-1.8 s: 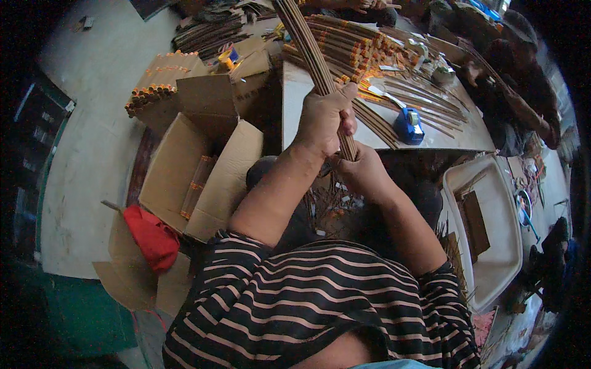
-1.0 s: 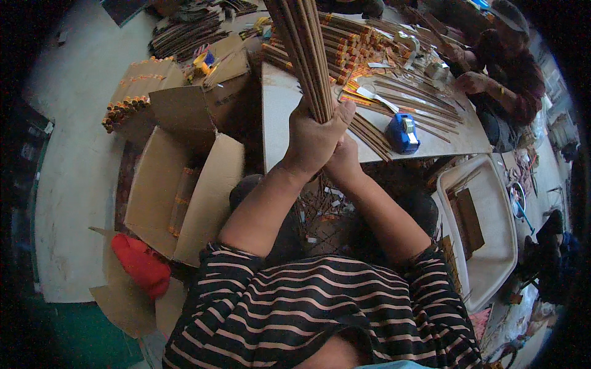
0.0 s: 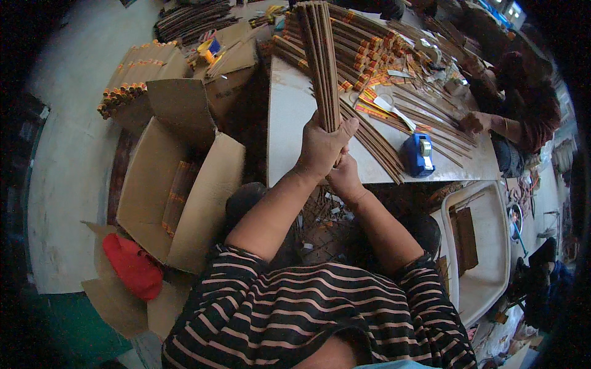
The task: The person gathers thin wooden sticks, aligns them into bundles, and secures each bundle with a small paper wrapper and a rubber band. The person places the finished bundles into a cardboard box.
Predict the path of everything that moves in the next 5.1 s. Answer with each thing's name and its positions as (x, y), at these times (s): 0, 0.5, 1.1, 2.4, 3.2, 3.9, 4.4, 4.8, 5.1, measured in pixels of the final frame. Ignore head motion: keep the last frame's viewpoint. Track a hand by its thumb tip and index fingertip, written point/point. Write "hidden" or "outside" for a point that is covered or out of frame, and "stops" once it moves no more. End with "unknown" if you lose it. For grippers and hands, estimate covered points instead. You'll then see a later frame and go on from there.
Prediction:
bundle of thin wooden sticks: (329, 109) (323, 120) (400, 172) (363, 102) (367, 119) (315, 124) (307, 123) (304, 127) (326, 151)
red and yellow paper wrapper: hidden hidden hidden hidden hidden (368, 97) (365, 87) (356, 154) (347, 191)
left hand: (356, 123)/(343, 136) (353, 152)/(336, 166) (367, 209)/(359, 193) (356, 142)/(352, 120) (353, 163)/(343, 159) (331, 148)/(319, 154) (326, 142)/(317, 147) (326, 138)/(320, 143) (345, 177)/(335, 185)
right hand: (316, 162)/(323, 143) (331, 210)/(326, 182) (401, 146)/(405, 174) (327, 93)/(342, 105) (368, 61)/(375, 77) (369, 110)/(375, 105) (365, 89)/(367, 94) (340, 153)/(341, 149) (351, 174)/(346, 180)

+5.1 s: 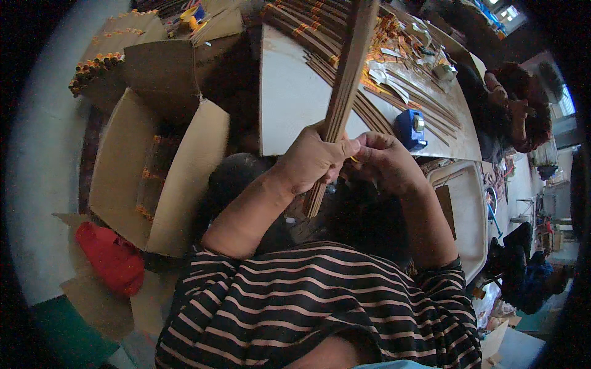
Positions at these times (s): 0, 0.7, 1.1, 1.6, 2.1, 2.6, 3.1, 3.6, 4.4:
bundle of thin wooden sticks: (338, 115) (350, 179) (352, 181) (354, 179) (356, 186) (364, 188) (371, 195) (372, 196) (375, 181)
red and yellow paper wrapper: (355, 159) (344, 188) (346, 191) (347, 188) (353, 188) (361, 189) (365, 200) (367, 201) (370, 190)
left hand: (358, 143)/(346, 152) (351, 217)/(354, 196) (346, 220)/(350, 201) (341, 217)/(352, 195) (356, 223)/(359, 200) (385, 214)/(373, 200) (364, 193)/(364, 218) (365, 194)/(365, 220) (369, 190)/(360, 193)
right hand: (360, 141)/(352, 148) (355, 190)/(359, 194) (353, 195)/(359, 199) (353, 189)/(358, 197) (361, 189)/(367, 200) (371, 191)/(374, 199) (368, 205)/(371, 209) (370, 206)/(369, 206) (371, 201)/(370, 195)

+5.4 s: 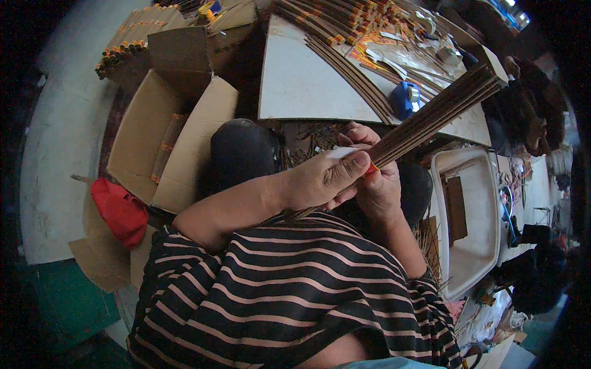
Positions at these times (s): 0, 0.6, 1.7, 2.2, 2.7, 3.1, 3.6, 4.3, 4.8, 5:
bundle of thin wooden sticks: (383, 152) (369, 156) (365, 148) (322, 80) (286, 104) (290, 99) (288, 103) (289, 103) (289, 96) (287, 84)
red and yellow paper wrapper: (368, 167) (356, 160) (344, 158) (333, 95) (261, 57) (271, 57) (262, 63) (264, 65) (276, 65) (288, 61)
left hand: (366, 153)/(362, 187) (361, 155)/(348, 173) (355, 177)/(351, 157) (341, 111)/(339, 100) (277, 51)/(284, 68) (293, 55)/(292, 76) (284, 53)/(282, 80) (287, 59)/(284, 80) (301, 74)/(292, 87) (312, 76)/(298, 84)
right hand: (372, 177)/(351, 145) (357, 161)/(359, 153) (353, 157)/(349, 149) (301, 165)/(309, 132) (302, 180)/(305, 184) (291, 161)/(299, 150) (287, 158)/(300, 157) (288, 150)/(297, 153) (288, 158)/(296, 164) (311, 122)/(313, 99)

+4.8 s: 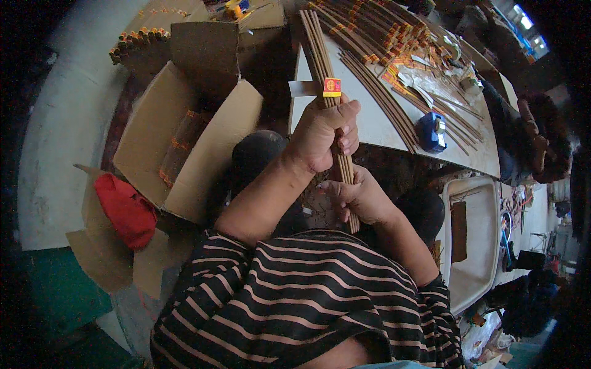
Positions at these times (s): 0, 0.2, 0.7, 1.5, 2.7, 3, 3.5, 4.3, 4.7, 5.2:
bundle of thin wooden sticks: (335, 122) (337, 110) (338, 112) (321, 101) (335, 87) (410, 154) (419, 145) (406, 145) (358, 113) (337, 98)
red and yellow paper wrapper: (329, 88) (341, 86) (393, 68) hidden hidden hidden hidden hidden hidden hidden
left hand: (355, 103)/(342, 115) (364, 106)/(348, 112) (363, 109)/(358, 96) (329, 48)/(317, 70) (374, 96)/(361, 93) (399, 191)/(388, 185) (388, 175)/(380, 160) (380, 175)/(376, 156) (361, 142)/(353, 141) (350, 124)/(342, 123)
right hand: (325, 185)/(330, 190) (356, 154)/(355, 127) (401, 82)/(402, 73) (328, 174)/(334, 169) (363, 180)/(362, 153) (423, 117)/(413, 130) (440, 110)/(438, 138) (420, 106)/(422, 127) (439, 57)/(435, 57) (392, 90)/(398, 88)

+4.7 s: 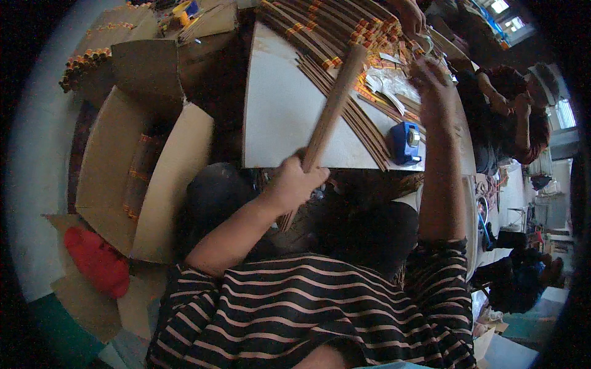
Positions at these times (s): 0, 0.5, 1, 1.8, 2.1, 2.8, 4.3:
bundle of thin wooden sticks: (320, 137) (296, 119) (298, 121) (299, 123) (299, 123) (301, 124) (324, 207)
red and yellow paper wrapper: hidden hidden hidden (366, 106) (362, 101) (362, 96) (322, 212)
left hand: (326, 171)/(317, 168) (312, 151)/(303, 150) (314, 152)/(305, 152) (315, 153)/(306, 153) (314, 154)/(306, 155) (315, 153)/(307, 156) (325, 237)/(322, 212)
right hand: (419, 65)/(413, 63) (359, 96)/(365, 92) (361, 96)/(364, 93) (362, 97)/(366, 97) (359, 100)/(361, 97) (364, 108)/(368, 108) (326, 220)/(330, 226)

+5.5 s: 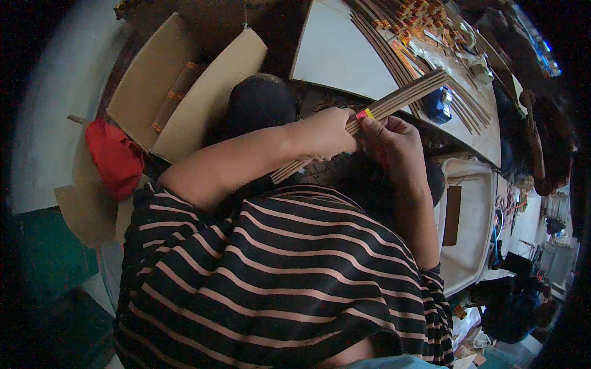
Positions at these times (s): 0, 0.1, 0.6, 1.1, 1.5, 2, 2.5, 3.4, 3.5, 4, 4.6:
bundle of thin wooden sticks: (358, 123) (357, 124) (364, 145) (371, 144) (371, 146) (373, 149) (367, 137) (385, 156) (385, 159) (382, 148) (377, 149)
red and yellow paper wrapper: (364, 115) (362, 119) (358, 149) (365, 148) (363, 152) (364, 157) (359, 147) (375, 164) (376, 166) (374, 152) (367, 152)
left hand: (355, 148)/(357, 133) (353, 152)/(355, 136) (363, 175)/(359, 160) (359, 140)/(354, 170) (357, 138)/(347, 175) (359, 139)/(358, 175) (354, 136)/(352, 159) (373, 152)/(358, 195) (373, 152)/(359, 196) (374, 148)/(368, 168) (368, 159)/(368, 148)
right hand: (367, 119)/(370, 131) (364, 124)/(368, 131) (358, 151)/(361, 145) (361, 154)/(365, 146) (367, 157)/(368, 144) (369, 165)/(370, 143) (361, 155)/(370, 156) (374, 174)/(367, 160) (376, 177)/(370, 158) (380, 159)/(374, 146) (382, 142)/(377, 145)

